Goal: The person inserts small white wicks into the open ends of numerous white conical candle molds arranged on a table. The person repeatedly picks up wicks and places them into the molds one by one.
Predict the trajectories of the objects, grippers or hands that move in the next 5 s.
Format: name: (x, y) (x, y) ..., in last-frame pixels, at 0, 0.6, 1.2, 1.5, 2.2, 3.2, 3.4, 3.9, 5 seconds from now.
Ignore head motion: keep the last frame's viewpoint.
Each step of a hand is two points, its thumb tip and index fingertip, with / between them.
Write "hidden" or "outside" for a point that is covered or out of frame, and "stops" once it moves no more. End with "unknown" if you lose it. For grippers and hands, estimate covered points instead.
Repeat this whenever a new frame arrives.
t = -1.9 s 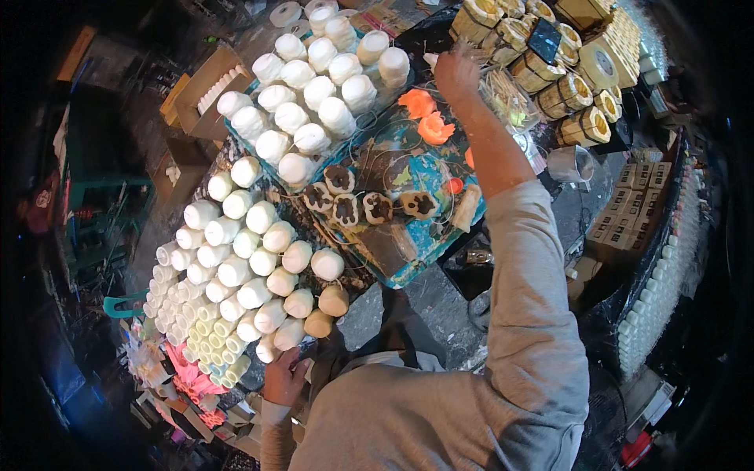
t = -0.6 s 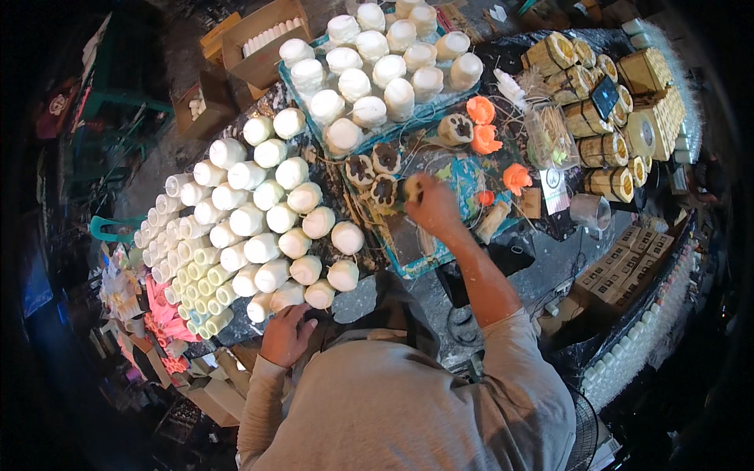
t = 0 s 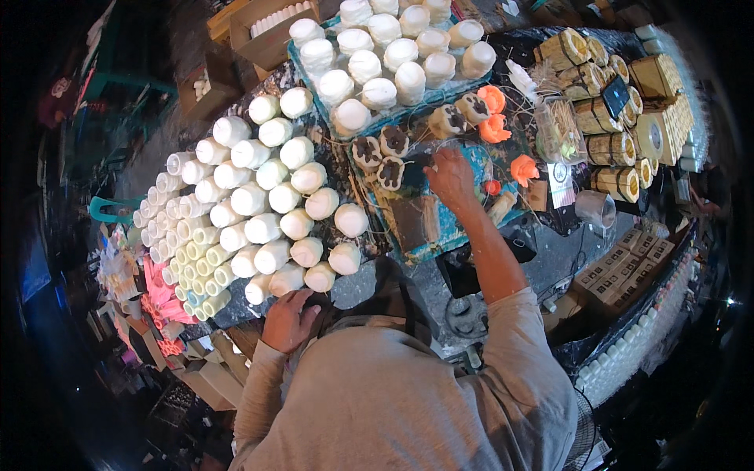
left hand: (316, 310)/(310, 293) (384, 265)/(387, 248) (417, 214)/(416, 200) (432, 210)/(430, 196) (357, 188)/(355, 177) (374, 258)/(372, 248) (324, 158)/(322, 152) (316, 148)/(315, 138) (403, 221)/(404, 215)
right hand: (428, 173)/(433, 150) (448, 185)/(460, 151) (474, 177)/(482, 160) (472, 175)/(478, 167) (479, 207)/(474, 205) (427, 230)/(427, 224) (414, 244)/(413, 240) (425, 246)/(428, 243) (424, 204)/(438, 204)

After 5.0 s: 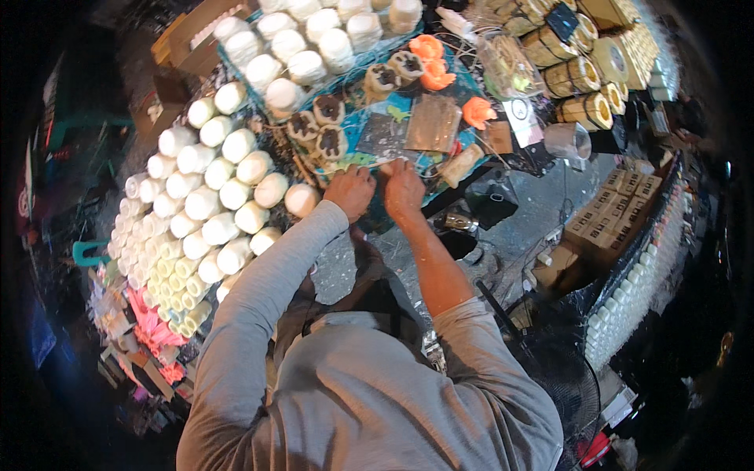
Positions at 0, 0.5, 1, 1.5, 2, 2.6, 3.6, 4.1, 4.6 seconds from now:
flower-shaped beige mold: (331, 142) (331, 142) (331, 142) (331, 142) (330, 139) (356, 92) stops
handful of small white wax pieces: hidden (352, 213) (367, 224) (370, 218) hidden hidden (413, 175) (297, 223) (196, 254)
left hand: (360, 192)/(361, 186) (356, 196)/(363, 201) (369, 230)/(369, 212) (368, 221)/(363, 206) (306, 147)/(302, 109) (315, 145)/(298, 111) (333, 194)/(331, 179) (285, 223)/(302, 215) (180, 270)/(180, 261)
right hand: (380, 171)/(395, 168) (413, 210)/(413, 210) (388, 193)/(392, 191) (384, 202)/(373, 208) (327, 154)/(349, 139) (342, 105)/(372, 94) (410, 158)/(404, 160) (288, 237)/(290, 225) (201, 252)/(207, 245)

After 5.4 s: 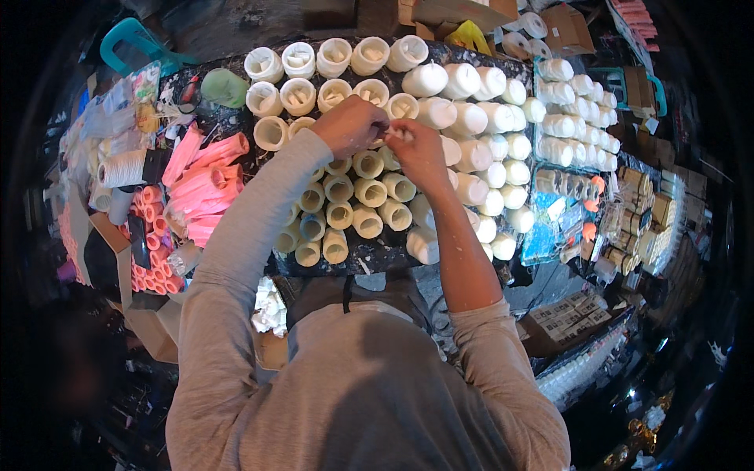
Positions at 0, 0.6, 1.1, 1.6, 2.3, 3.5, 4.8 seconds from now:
left hand: (375, 129)/(379, 125) (369, 118)/(373, 114) (361, 133)/(368, 131) (354, 140)/(356, 131) (89, 195)/(70, 213) (348, 225)/(341, 203) (381, 199)/(384, 165)
right hand: (391, 140)/(396, 130) (391, 146)/(389, 125) (399, 141)/(397, 120) (398, 139)/(407, 138) (393, 130)/(399, 144) (377, 138)/(381, 138) (370, 150)/(379, 152)

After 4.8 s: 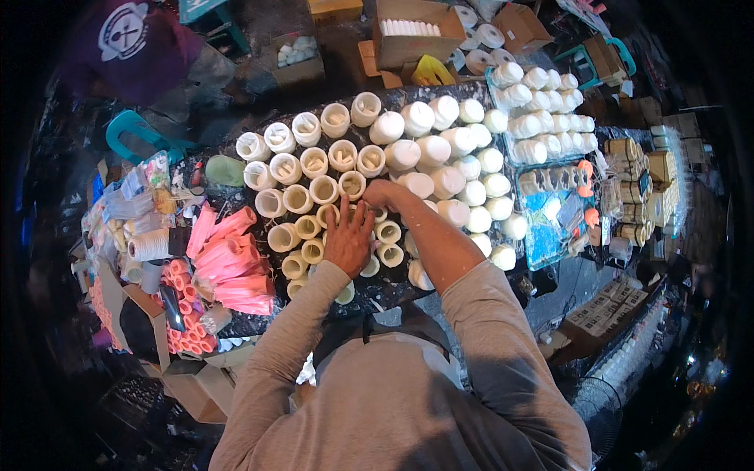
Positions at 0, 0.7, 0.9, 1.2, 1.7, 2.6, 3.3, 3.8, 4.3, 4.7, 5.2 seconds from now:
teal plastic tray: (203, 7) (203, 7) (203, 7) outside (374, 5) (557, 311) (582, 301) (601, 292) (631, 291) stops
metal scraper with wooden handle: (570, 213) (570, 213) (570, 213) (570, 213) (570, 213) (570, 213) (570, 213) (557, 203) (628, 286) (630, 311) (600, 295)
pile of white wax sticks: hidden outside outside outside outside (553, 295) (576, 291) (593, 282) (613, 281) (625, 282) (614, 271)
left hand: (375, 241)/(371, 212) (237, 65)/(236, 71) (239, 46)/(242, 44) (228, 34)/(234, 18) (267, 87)/(273, 46) (476, 333)/(482, 300) (536, 332)/(532, 313) (567, 326)/(557, 310) (600, 304)/(585, 288) stops
right hand: (361, 201)/(370, 201) (362, 194)/(367, 188) (384, 240)/(388, 230) (424, 283)/(427, 273) (477, 268)/(476, 259) (562, 302)/(549, 296) (555, 267)/(550, 268) (558, 204)/(567, 206) (626, 291)/(627, 280) (631, 318)/(633, 310) (606, 308)/(606, 297)

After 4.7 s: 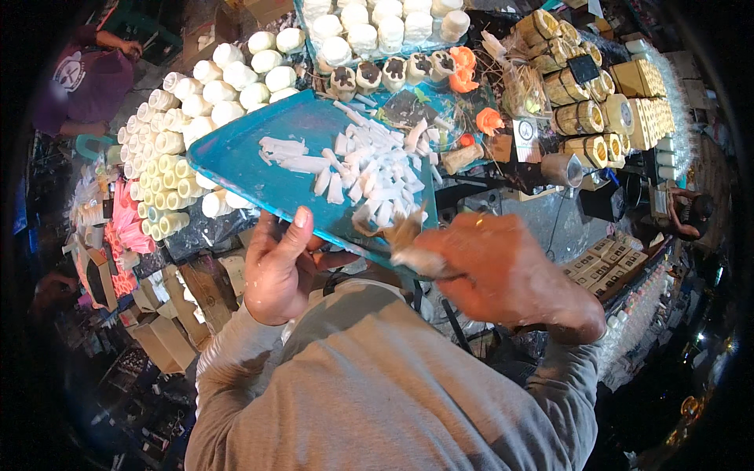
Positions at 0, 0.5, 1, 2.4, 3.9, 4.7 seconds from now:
teal plastic tray: (312, 177) (303, 172) (330, 184) (111, 266) (34, 233) hidden
metal scraper with wooden handle: (401, 241) (362, 212) (397, 129) (447, 137) (453, 121) (453, 121)
pile of white wax sticks: (371, 171) (372, 157) (378, 109) (397, 126) stops
left hand: (297, 206)/(309, 187) (300, 215)/(314, 195) (328, 208)/(325, 186) (101, 372)/(99, 362) (29, 231)/(32, 221) (329, 190)/(332, 176)
right hand: (443, 267)/(420, 242) (386, 237)/(380, 214) (406, 138)/(404, 126) (449, 127)/(456, 123) (400, 256)/(402, 255) (402, 186)/(397, 188)

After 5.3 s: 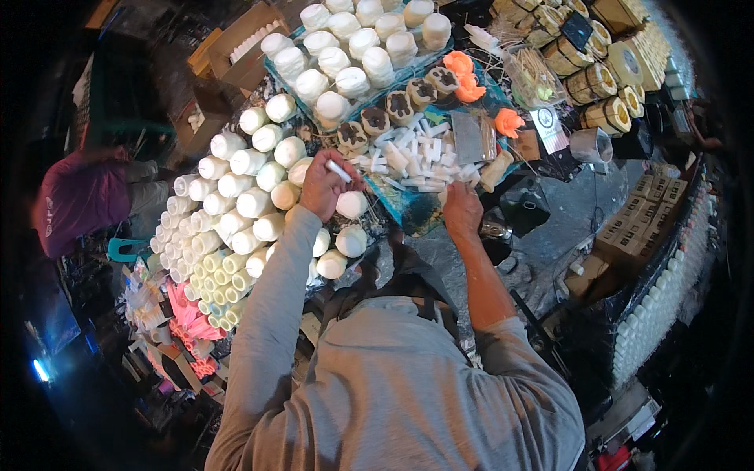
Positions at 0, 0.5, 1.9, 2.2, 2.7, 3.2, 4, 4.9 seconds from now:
white wax stick: (338, 172) (356, 161) (272, 267) (229, 289) (211, 283) (221, 243) (194, 247) (193, 248)
left hand: (342, 177)/(339, 165) (343, 168)/(341, 165) (283, 264)/(286, 260) (233, 292)/(239, 289) (210, 288)/(214, 285) (204, 229)/(203, 227) (211, 265)/(206, 255) (205, 284)/(198, 266)
right hand: (443, 188)/(452, 185) (376, 172)/(377, 168) (296, 249)/(298, 253) (241, 287)/(244, 280) (224, 274)/(229, 273) (226, 245)/(229, 239) (205, 248)/(195, 240) (201, 272)/(204, 263)

